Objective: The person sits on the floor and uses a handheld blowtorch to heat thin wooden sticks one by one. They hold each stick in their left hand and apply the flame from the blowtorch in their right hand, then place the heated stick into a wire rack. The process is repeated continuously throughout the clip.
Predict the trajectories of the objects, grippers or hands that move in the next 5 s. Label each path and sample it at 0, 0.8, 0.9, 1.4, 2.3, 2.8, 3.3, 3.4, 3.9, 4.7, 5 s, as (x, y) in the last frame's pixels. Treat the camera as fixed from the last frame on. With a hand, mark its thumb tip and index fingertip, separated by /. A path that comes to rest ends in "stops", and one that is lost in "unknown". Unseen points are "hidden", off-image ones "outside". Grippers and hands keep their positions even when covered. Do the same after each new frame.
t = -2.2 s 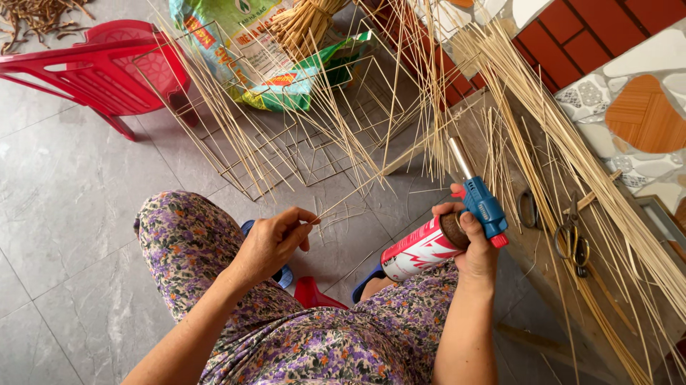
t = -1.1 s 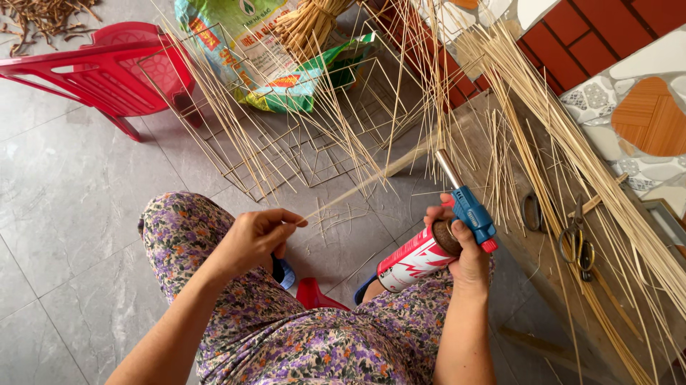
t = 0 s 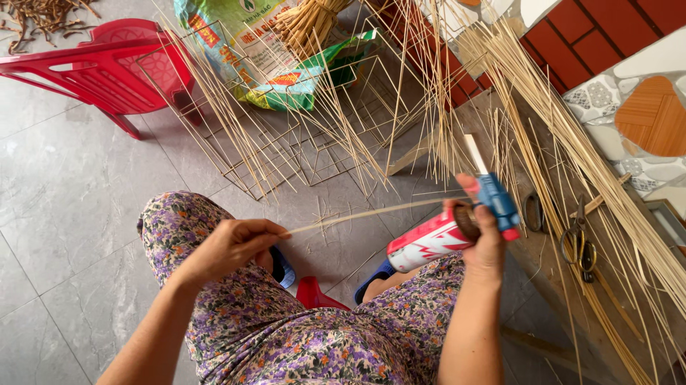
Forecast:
blue blowtorch on red and white gas canister: (461, 222) (440, 233) (441, 231) (410, 252) (413, 248) (412, 254) (436, 233) (421, 245) (436, 236) (416, 239) (391, 234)
thin wooden stick: (381, 211) (372, 172) (371, 172) (377, 163) (387, 166) (384, 163) (381, 160) (380, 161) (384, 161) (412, 175) (403, 154)
left hand: (273, 236)/(286, 235) (267, 224)/(279, 222) (268, 224)/(280, 222) (278, 219)/(290, 218) (290, 218)/(304, 218) (285, 216)/(300, 215) (282, 216)/(295, 214) (283, 215)/(296, 214) (288, 219)/(302, 222) (332, 231)/(340, 227) (351, 235)/(356, 238)
right hand: (481, 208)/(468, 180) (450, 220)/(442, 192) (451, 218)/(444, 190) (415, 242)/(407, 213) (420, 238)/(412, 208) (420, 244)/(409, 214) (448, 221)/(440, 194) (429, 234)/(422, 204) (447, 223)/(440, 194) (425, 223)/(417, 191) (392, 219)/(385, 187)

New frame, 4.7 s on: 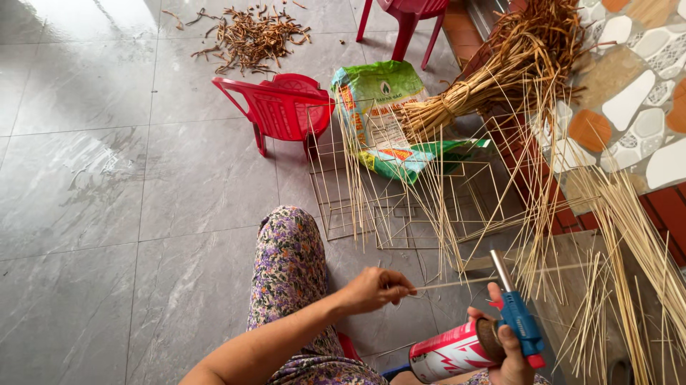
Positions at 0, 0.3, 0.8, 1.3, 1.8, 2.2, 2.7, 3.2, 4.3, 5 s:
blue blowtorch on red and white gas canister: (486, 339) (466, 321) (452, 315) (460, 330) (494, 336) (470, 328) (506, 328) (497, 330) (463, 331) (481, 333)
thin wooden stick: (504, 277) (503, 255) (459, 269) (509, 197) (505, 215) (503, 230) (490, 243) (486, 241) (476, 238) (475, 243)
left hand: (407, 291)/(414, 292) (424, 304)/(425, 309) (427, 264)/(425, 256) (486, 243)/(481, 237) (427, 192)/(421, 195) (419, 243)/(419, 244) (405, 257)/(405, 258) (394, 253)/(397, 258) (400, 263)/(402, 264) (396, 270)/(398, 271)
right hand: (505, 327)/(500, 294) (477, 307)/(473, 275) (448, 303)/(449, 277) (451, 322)/(457, 293) (501, 324)/(507, 301) (474, 320)/(474, 292) (517, 318)/(523, 292) (505, 320)/(508, 294) (463, 321)/(461, 295) (486, 323)/(485, 294)

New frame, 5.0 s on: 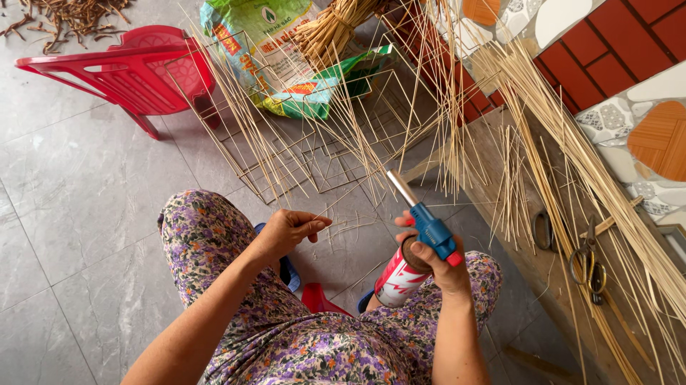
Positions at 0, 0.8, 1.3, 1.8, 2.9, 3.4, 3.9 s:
blue blowtorch on red and white gas canister: (416, 253) (434, 237) (407, 256) (436, 228) (422, 225) (425, 225) (428, 222)
left hand: (324, 224)/(329, 223) (322, 228)/(328, 226) (321, 225)/(325, 224) (283, 182)/(292, 179) unknown
right hand: (416, 244)/(411, 214) (440, 224)/(438, 195) (408, 248)/(400, 220) (444, 214)/(438, 191) (430, 209)/(422, 186) (432, 210)/(425, 186) (436, 208)/(428, 183)

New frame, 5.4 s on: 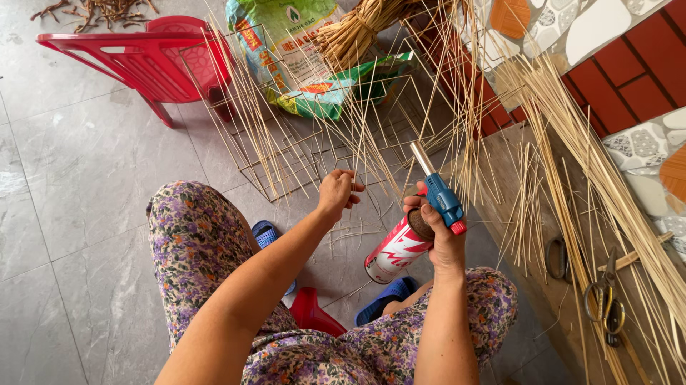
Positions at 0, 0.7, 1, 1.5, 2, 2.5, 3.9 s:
blue blowtorch on red and white gas canister: (419, 224) (419, 223) (419, 228) (406, 256) (429, 243) (430, 245) (422, 256)
thin wooden stick: (361, 120) (354, 117) (365, 109) (412, 164) (406, 151) (399, 163) (398, 158)
left hand: (347, 177)/(353, 174) (348, 170)/(350, 178) (353, 186)/(358, 184) (335, 203)/(342, 203) (324, 217)/(328, 217) (314, 215)/(319, 216) (318, 211)/(323, 212)
right hand: (424, 207)/(423, 186) (422, 206)/(421, 187) (422, 210)/(422, 189) (408, 248)/(402, 218) (438, 229)/(436, 201) (437, 233)/(432, 206) (429, 247)/(420, 219)

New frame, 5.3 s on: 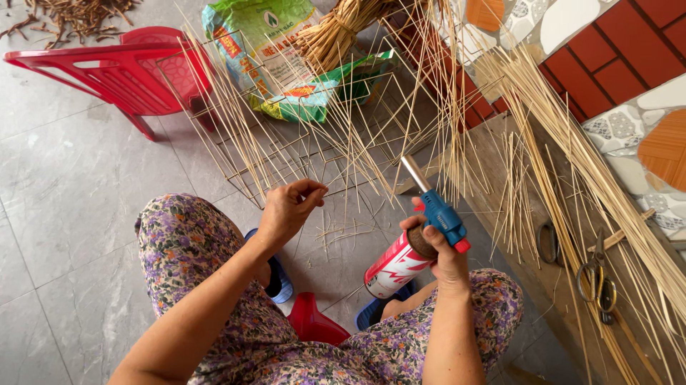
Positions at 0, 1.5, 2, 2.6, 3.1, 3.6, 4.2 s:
blue blowtorch on red and white gas canister: (420, 241) (446, 226) (462, 222) (420, 243) (422, 237) (450, 227) (431, 233)
thin wooden stick: (391, 134) (420, 148) (421, 161) (419, 143) (414, 143) (426, 141) (442, 139)
left hand: (322, 191)/(323, 189) (334, 196)/(340, 192) (331, 204)/(336, 200) (334, 194)/(340, 190) (334, 193)/(338, 188) (336, 208)/(357, 205) (379, 179)/(385, 191)
right hand: (426, 229)/(419, 202) (460, 213)/(454, 186) (483, 209)/(478, 187) (423, 234)/(414, 208) (428, 225)/(424, 198) (470, 216)/(461, 188) (449, 229)/(428, 193)

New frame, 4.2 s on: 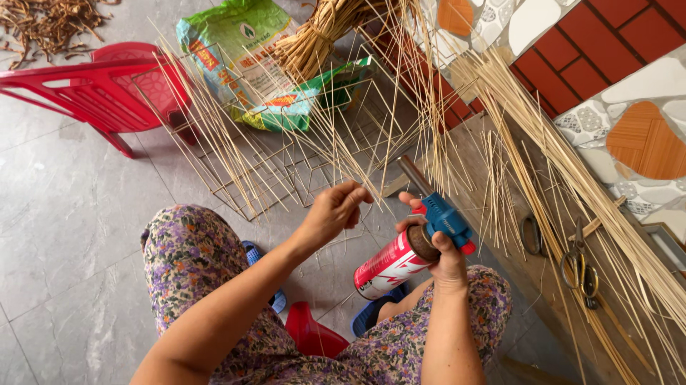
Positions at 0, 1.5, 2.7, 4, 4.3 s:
blue blowtorch on red and white gas canister: (420, 242) (417, 236) (389, 249) (396, 244) (426, 226)
thin wooden stick: (423, 150) (407, 150) (390, 134) (393, 138) (400, 147)
left hand: (366, 191)/(372, 203) (329, 196)/(334, 197) (331, 193)/(333, 193) (334, 194)/(334, 197) (334, 201)/(336, 204)
right hand: (437, 237)/(414, 202) (424, 223)/(416, 197) (386, 239)/(378, 217) (397, 231)/(392, 207) (440, 211)/(437, 188)

